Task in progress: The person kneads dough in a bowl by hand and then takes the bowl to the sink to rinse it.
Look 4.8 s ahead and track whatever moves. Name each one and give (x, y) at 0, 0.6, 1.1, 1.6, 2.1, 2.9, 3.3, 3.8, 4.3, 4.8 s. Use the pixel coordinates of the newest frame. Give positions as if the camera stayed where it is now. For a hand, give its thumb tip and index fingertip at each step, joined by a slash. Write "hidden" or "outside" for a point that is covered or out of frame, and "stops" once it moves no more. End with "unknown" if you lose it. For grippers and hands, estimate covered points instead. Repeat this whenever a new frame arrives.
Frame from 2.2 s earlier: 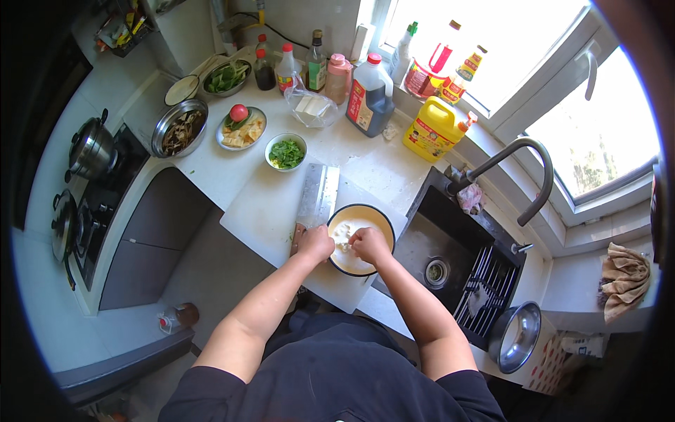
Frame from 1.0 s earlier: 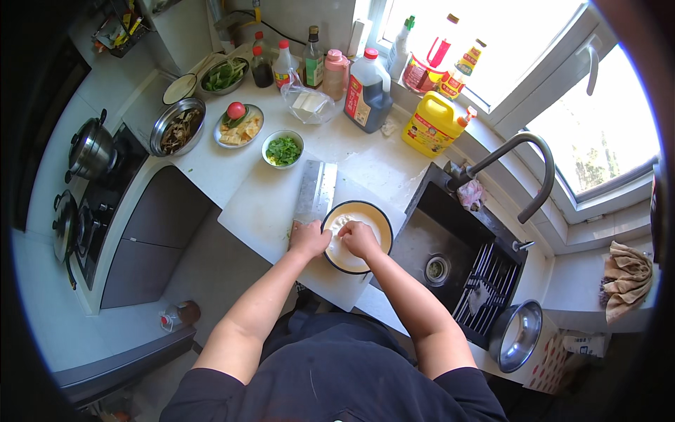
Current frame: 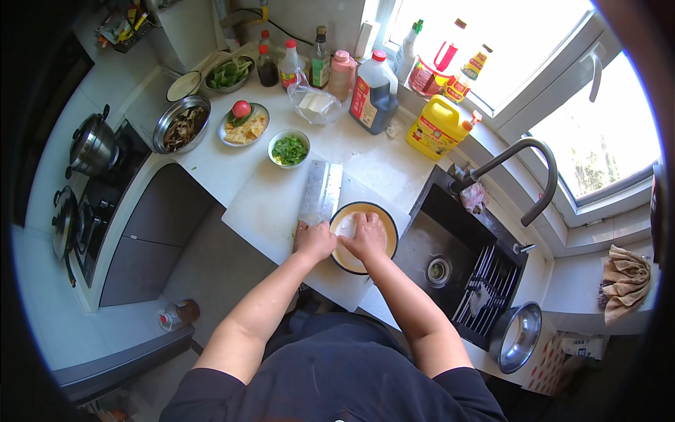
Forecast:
right hand: (351, 232)/(357, 217) (371, 232)/(369, 225) (374, 245)/(369, 243) (359, 235)/(352, 238) (354, 237)/(353, 236) (350, 237)/(349, 238) (354, 239)/(351, 236) (360, 235)/(356, 227) (375, 249)/(369, 247) (363, 249)/(362, 252)

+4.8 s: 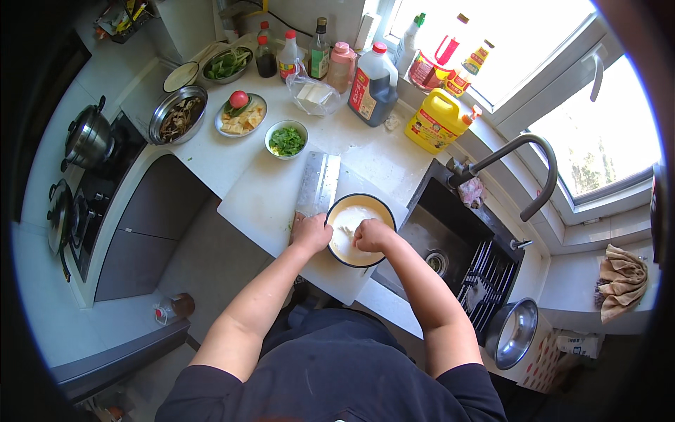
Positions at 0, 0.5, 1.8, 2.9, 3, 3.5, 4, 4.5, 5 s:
right hand: (360, 242)/(359, 245) (355, 229)/(352, 238) (347, 225)/(347, 227) (346, 229)/(345, 225) (350, 231)/(344, 230) (339, 232)/(339, 231) (360, 232)/(357, 223) (360, 240)/(363, 224) (354, 223)/(348, 217)

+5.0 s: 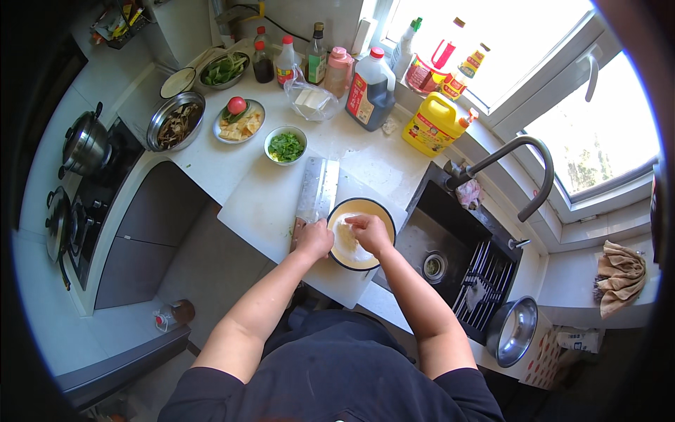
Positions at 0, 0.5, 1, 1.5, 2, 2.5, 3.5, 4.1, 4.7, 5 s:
right hand: (354, 227)/(348, 221) (346, 233)/(337, 233) (349, 230)/(347, 233) (353, 236)/(348, 236) (348, 240)/(346, 238) (353, 222)/(344, 223) (342, 240)/(339, 242) (342, 234)/(343, 234) (349, 222)/(345, 221) (353, 225)/(348, 223)

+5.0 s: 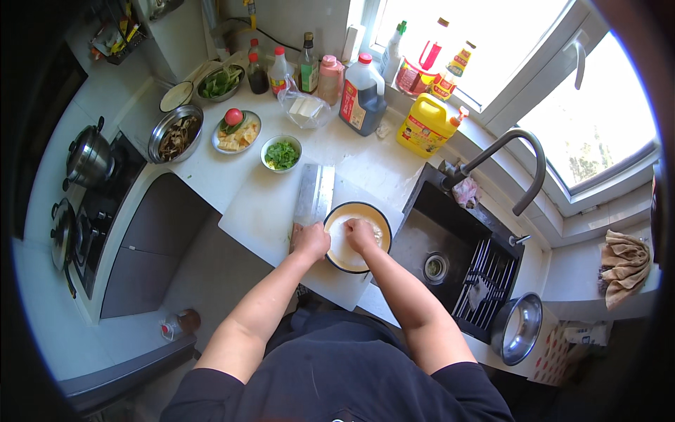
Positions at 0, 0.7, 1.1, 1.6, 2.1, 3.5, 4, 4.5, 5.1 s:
right hand: (350, 229)/(345, 227) (351, 228)/(348, 223) (364, 231)/(363, 226) (350, 243)/(350, 232) (346, 239)/(343, 247) (351, 225)/(350, 228) (347, 231)/(349, 231) (344, 242)/(342, 246) (352, 223)/(348, 229)

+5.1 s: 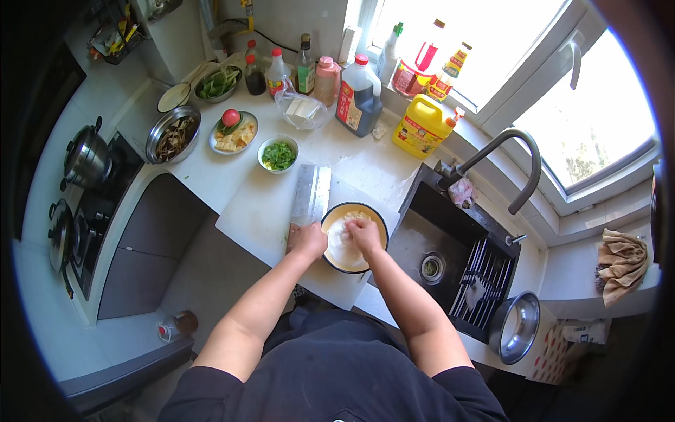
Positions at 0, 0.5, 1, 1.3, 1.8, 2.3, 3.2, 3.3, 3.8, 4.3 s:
right hand: (348, 223)/(345, 228) (350, 220)/(346, 223) (351, 224)/(347, 222) (341, 225)/(338, 224) (346, 226)/(345, 229) (347, 245)/(343, 245) (348, 243)/(349, 246) (350, 252)/(350, 255) (347, 247)/(349, 248) (347, 223)/(343, 227)

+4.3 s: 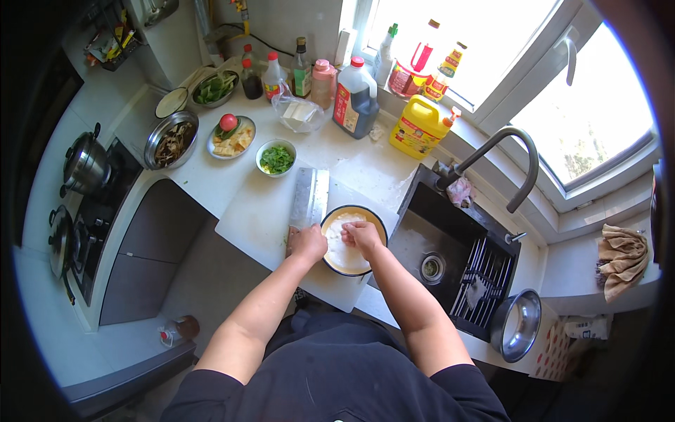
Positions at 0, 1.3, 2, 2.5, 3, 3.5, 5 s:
right hand: (346, 225)/(342, 228) (345, 238)/(342, 237) (345, 225)/(341, 226) (340, 231)/(345, 226) (339, 238)/(339, 229) (364, 250)/(359, 248) (347, 241)/(340, 239)

